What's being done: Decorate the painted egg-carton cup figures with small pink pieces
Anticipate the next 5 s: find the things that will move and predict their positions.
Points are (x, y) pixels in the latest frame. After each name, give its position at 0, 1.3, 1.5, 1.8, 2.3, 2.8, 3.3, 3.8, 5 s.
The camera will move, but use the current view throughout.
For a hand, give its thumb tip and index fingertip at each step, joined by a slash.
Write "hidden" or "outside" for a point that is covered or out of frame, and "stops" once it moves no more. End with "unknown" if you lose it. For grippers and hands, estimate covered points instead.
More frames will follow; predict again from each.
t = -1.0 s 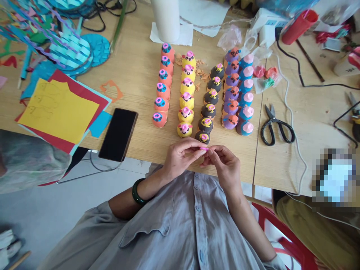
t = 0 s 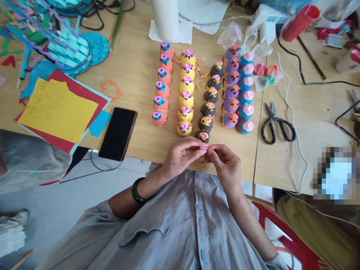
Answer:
pink clay piece: (204, 149) (197, 141) (195, 144) (194, 147) (194, 157) (186, 151) (182, 145) (179, 147) (150, 130)
orange egg-carton strip: (162, 84) (162, 84) (162, 84) (162, 84) (162, 84) (162, 84) (162, 84) (162, 84) (150, 76)
yellow egg-carton strip: (186, 92) (186, 92) (186, 92) (186, 92) (186, 92) (186, 92) (186, 92) (186, 92) (165, 83)
black egg-carton strip: (210, 101) (210, 101) (210, 101) (210, 101) (210, 101) (210, 101) (210, 101) (210, 101) (179, 95)
left hand: (206, 152)/(208, 145) (199, 142)/(199, 141) (201, 145)/(202, 142) (204, 150)/(206, 143) (204, 157)/(207, 153) (199, 151)/(199, 151) (196, 144)/(194, 150) (191, 143)/(192, 145) (162, 121)/(164, 121)
right hand: (207, 150)/(207, 149) (218, 145)/(212, 147) (212, 150)/(210, 147) (213, 150)/(207, 152) (206, 157)/(202, 163) (200, 149)/(194, 156) (210, 147)/(205, 157) (219, 133)/(221, 126) (191, 115)/(189, 109)

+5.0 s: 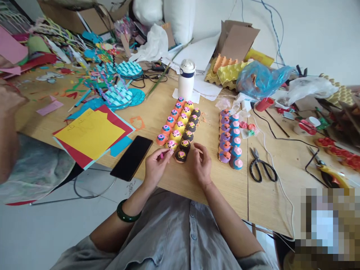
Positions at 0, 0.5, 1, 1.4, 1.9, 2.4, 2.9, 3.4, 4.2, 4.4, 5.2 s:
pink clay piece: (163, 156) (192, 161) (193, 161) (209, 168) (205, 159) (203, 161) (205, 162) (213, 161) (213, 162) (215, 165) (212, 164)
purple egg-carton strip: (225, 135) (225, 132) (214, 143) stops
blue egg-carton strip: (236, 140) (236, 138) (225, 146) (225, 149) (233, 145) stops
left hand: (174, 151)/(174, 150) (205, 160)/(203, 161) (205, 160)/(205, 161) (222, 169)/(222, 170) (217, 157)/(215, 161) (219, 161)/(213, 165) (218, 162)/(218, 162) (216, 162)/(217, 165) (216, 162)/(217, 161) (216, 163)/(217, 167) (214, 166)/(217, 162)
right hand: (195, 149)/(193, 145) (217, 153)/(216, 144) (214, 174)/(215, 161) (222, 163)/(229, 153) (225, 165)/(225, 155) (215, 167)/(214, 161) (218, 161)/(211, 168) (216, 163)/(209, 171) (218, 164)/(212, 171) stops

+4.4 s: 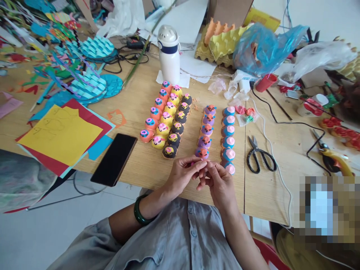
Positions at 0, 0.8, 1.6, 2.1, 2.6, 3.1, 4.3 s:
right hand: (209, 162)/(203, 171) (208, 162)/(204, 169) (208, 163)/(205, 164) (208, 165)/(205, 167) (204, 165)/(203, 168) (204, 164)/(203, 168) (208, 167)/(210, 166)

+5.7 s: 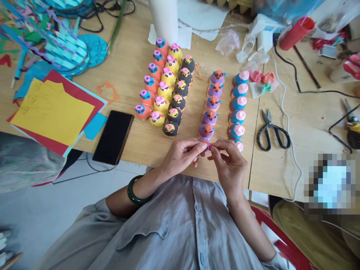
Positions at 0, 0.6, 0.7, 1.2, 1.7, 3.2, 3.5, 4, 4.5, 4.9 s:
pink clay piece: (209, 147) (209, 145) (209, 144) (208, 146) (207, 145) (196, 151) (209, 147) stops
left hand: (210, 144)/(205, 157) (207, 145)/(211, 147) (207, 146)/(211, 148) (206, 145)/(209, 148) (208, 145)/(207, 150) (213, 150)/(217, 139) (212, 148)/(214, 147) (212, 147)/(215, 143) (214, 150)/(215, 143) (214, 151)/(207, 153)
right hand: (211, 148)/(210, 146) (210, 146)/(209, 149) (210, 146)/(209, 149) (211, 147)/(209, 148) (210, 152)/(204, 147) (218, 143)/(213, 153) (216, 143)/(208, 158) (214, 145)/(207, 156) (214, 146)/(208, 154) (214, 147)/(211, 146)

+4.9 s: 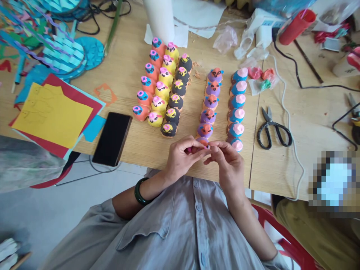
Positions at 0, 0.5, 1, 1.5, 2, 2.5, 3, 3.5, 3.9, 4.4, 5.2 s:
pink clay piece: (207, 148) (189, 150) (190, 152) (188, 150) (188, 149) (189, 149) (189, 148) (192, 148) (204, 143) (204, 143) (206, 146)
left hand: (212, 151)/(205, 153) (213, 154)/(210, 143) (207, 150)/(207, 151) (206, 147)/(208, 147) (206, 147)/(207, 147) (206, 148)/(208, 146) (204, 146)/(207, 145) (206, 147)/(209, 141) (204, 145)/(207, 140) stops
right hand: (212, 147)/(209, 145) (214, 144)/(212, 146) (211, 145)/(210, 149) (216, 143)/(209, 152) (211, 144)/(206, 153) (211, 143)/(206, 153) (211, 144)/(207, 152) stops

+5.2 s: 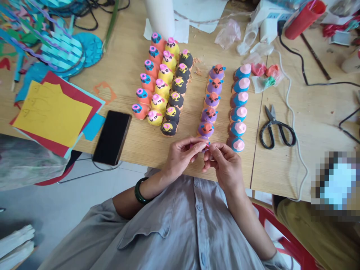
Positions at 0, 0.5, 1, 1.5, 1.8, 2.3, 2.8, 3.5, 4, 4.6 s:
left hand: (206, 143)/(208, 143) (206, 147)/(209, 139) (207, 147)/(209, 144) (205, 147)/(210, 146) (207, 148)/(211, 150) (209, 147)/(206, 156) (205, 144)/(210, 148) (204, 149)/(210, 144) (203, 147)/(210, 138) (206, 147)/(207, 148)
right hand: (211, 144)/(208, 150) (212, 144)/(210, 149) (213, 143)/(208, 152) (214, 144)/(212, 146) (210, 150)/(208, 147) (208, 152)/(202, 149) (211, 146)/(209, 150) (211, 145)/(209, 152) (207, 147)/(206, 152) (208, 147)/(210, 146)

